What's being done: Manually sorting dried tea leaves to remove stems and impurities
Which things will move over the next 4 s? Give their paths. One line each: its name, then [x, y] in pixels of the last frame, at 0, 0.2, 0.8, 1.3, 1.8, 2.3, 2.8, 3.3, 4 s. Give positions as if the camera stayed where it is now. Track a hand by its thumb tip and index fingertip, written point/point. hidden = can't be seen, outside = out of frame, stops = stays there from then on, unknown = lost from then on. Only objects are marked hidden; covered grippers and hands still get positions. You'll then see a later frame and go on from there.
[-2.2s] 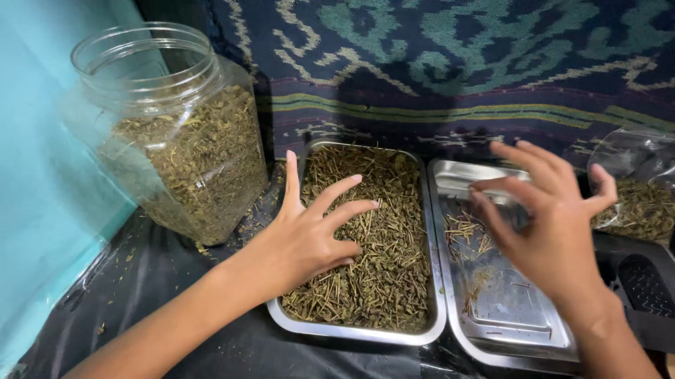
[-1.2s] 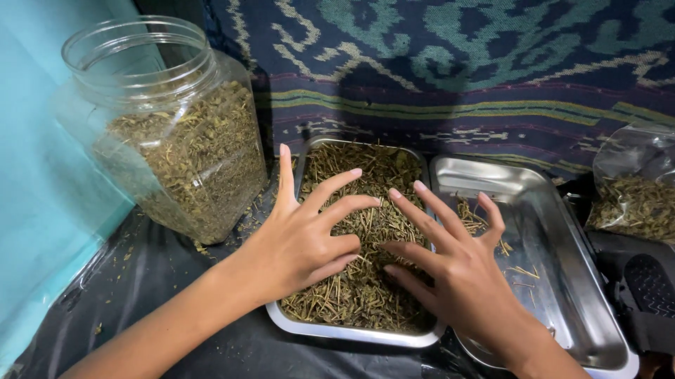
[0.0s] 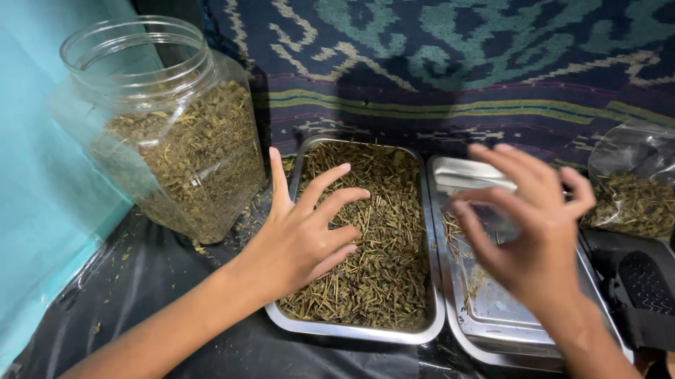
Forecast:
thin pale tea stem: [451, 197] [503, 172] hidden hidden hidden hidden hidden hidden hidden
left hand: [355, 246]/[345, 240] [344, 250]/[341, 247] [340, 258]/[330, 248] [373, 242]/[350, 247] [381, 245]/[355, 254] [349, 237]/[340, 235] [353, 260]/[336, 241] [347, 252]/[334, 244] [359, 257]/[349, 252]
right hand: [452, 211]/[459, 203] [496, 183]/[502, 182] [453, 205]/[465, 205] [385, 261]/[381, 239] [385, 260]/[388, 260] [498, 175]/[507, 174] [498, 176]/[505, 188] [468, 195]/[474, 200] [417, 241]/[419, 223]

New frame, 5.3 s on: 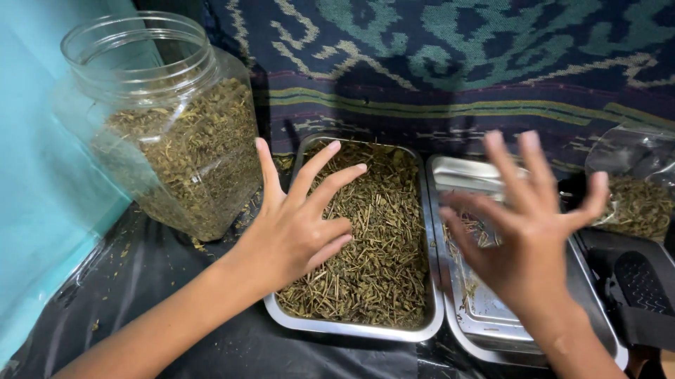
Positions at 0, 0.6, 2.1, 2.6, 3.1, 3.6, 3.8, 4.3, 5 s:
thin pale tea stem: hidden hidden [315, 271] [347, 244] [378, 255] hidden hidden hidden hidden
left hand: [351, 237]/[336, 235] [344, 240]/[334, 233] [301, 262]/[313, 254] [335, 245]/[324, 232] [373, 258]/[360, 249] [323, 252]/[329, 243] [317, 269]/[323, 258] [334, 266]/[329, 247] [348, 265]/[344, 242]
right hand: [442, 216]/[451, 201] [394, 271]/[394, 260] [396, 262]/[394, 251] [390, 262]/[385, 246] [389, 262]/[387, 254] [543, 161]/[535, 153] [478, 189]/[484, 182] [404, 253]/[396, 234] [386, 264]/[384, 261]

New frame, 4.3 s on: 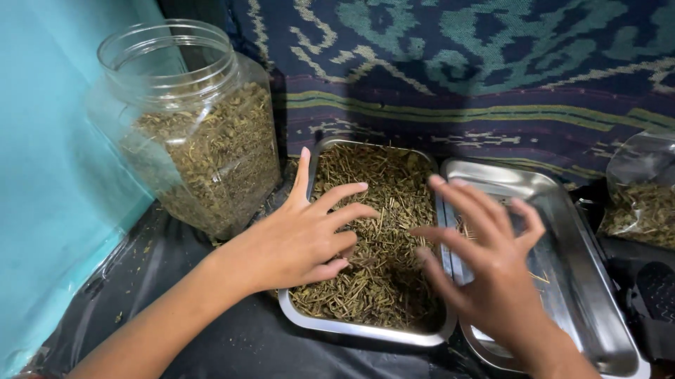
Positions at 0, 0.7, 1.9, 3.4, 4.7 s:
left hand: [347, 267]/[342, 249] [361, 267]/[358, 244] [372, 262]/[369, 256] [365, 261]/[357, 249] [363, 251]/[375, 256]
right hand: [418, 257]/[410, 238] [399, 267]/[397, 264] [404, 256]/[403, 257] [409, 265]/[407, 259] [434, 252]/[434, 242]

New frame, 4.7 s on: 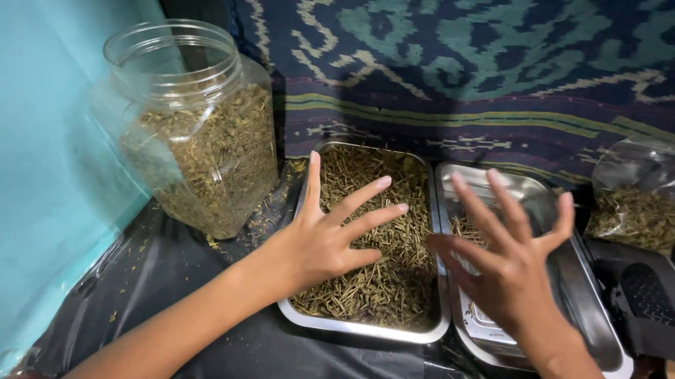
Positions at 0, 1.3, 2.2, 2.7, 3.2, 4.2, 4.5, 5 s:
left hand: [360, 250]/[372, 255] [349, 257]/[361, 262] [391, 247]/[375, 250] [336, 210]/[333, 229] [342, 211]/[339, 221] [332, 235]/[353, 256] [335, 238]/[355, 257] [326, 240]/[354, 258]
right hand: [430, 251]/[430, 241] [438, 241]/[434, 231] [399, 269]/[405, 272] [466, 235]/[469, 226] [476, 233]/[485, 237] [471, 229]/[467, 223] [475, 230]/[464, 220] [466, 235]/[457, 224]

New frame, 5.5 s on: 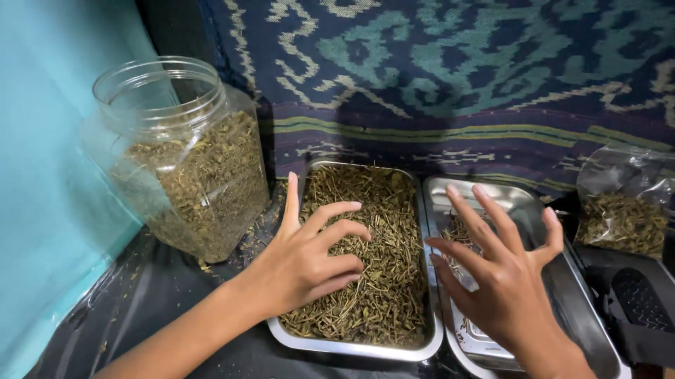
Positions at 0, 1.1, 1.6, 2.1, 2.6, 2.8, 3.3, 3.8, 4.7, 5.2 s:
left hand: [358, 279]/[353, 273] [318, 242]/[342, 248] [335, 278]/[331, 262] [343, 275]/[331, 268] [344, 279]/[347, 265] [345, 286]/[351, 275] [337, 270]/[339, 276] [363, 270]/[352, 262] [363, 261]/[348, 246] [164, 79]/[152, 76]
right hand: [437, 259]/[429, 247] [483, 230]/[493, 219] [473, 232]/[475, 220] [460, 240]/[460, 233] [431, 263]/[423, 252] [424, 265]/[421, 253] [416, 270]/[415, 256] [399, 291]/[375, 267] [396, 286]/[396, 286] [400, 284]/[400, 287]

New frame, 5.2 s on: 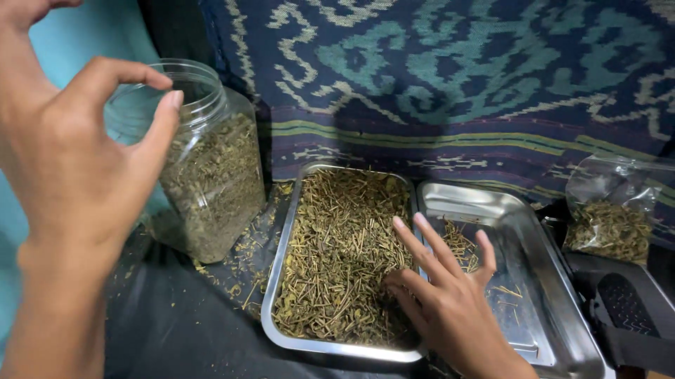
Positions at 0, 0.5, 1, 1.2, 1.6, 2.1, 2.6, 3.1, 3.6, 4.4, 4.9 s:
dried olive-green tea leaf: hidden hidden hidden hidden [377, 292] [349, 247] [133, 74] hidden hidden hidden hidden
left hand: [163, 80]/[151, 76] [333, 256]/[345, 262] [336, 279]/[340, 280] [348, 286]/[351, 278] [378, 295]/[369, 284] [354, 243]/[339, 241] [119, 80]/[120, 86] [306, 182]/[284, 198] [357, 297]/[361, 281] [343, 304]/[336, 288] [372, 287]/[357, 287]
right hand: [392, 285]/[392, 288] [416, 279]/[417, 271] [408, 275]/[405, 275] [393, 288]/[391, 288] [384, 295]/[381, 293] [424, 268]/[414, 252] [431, 259]/[420, 253] [404, 280]/[396, 268] [384, 305]/[369, 291] [381, 297]/[376, 283] [372, 298]/[372, 290]

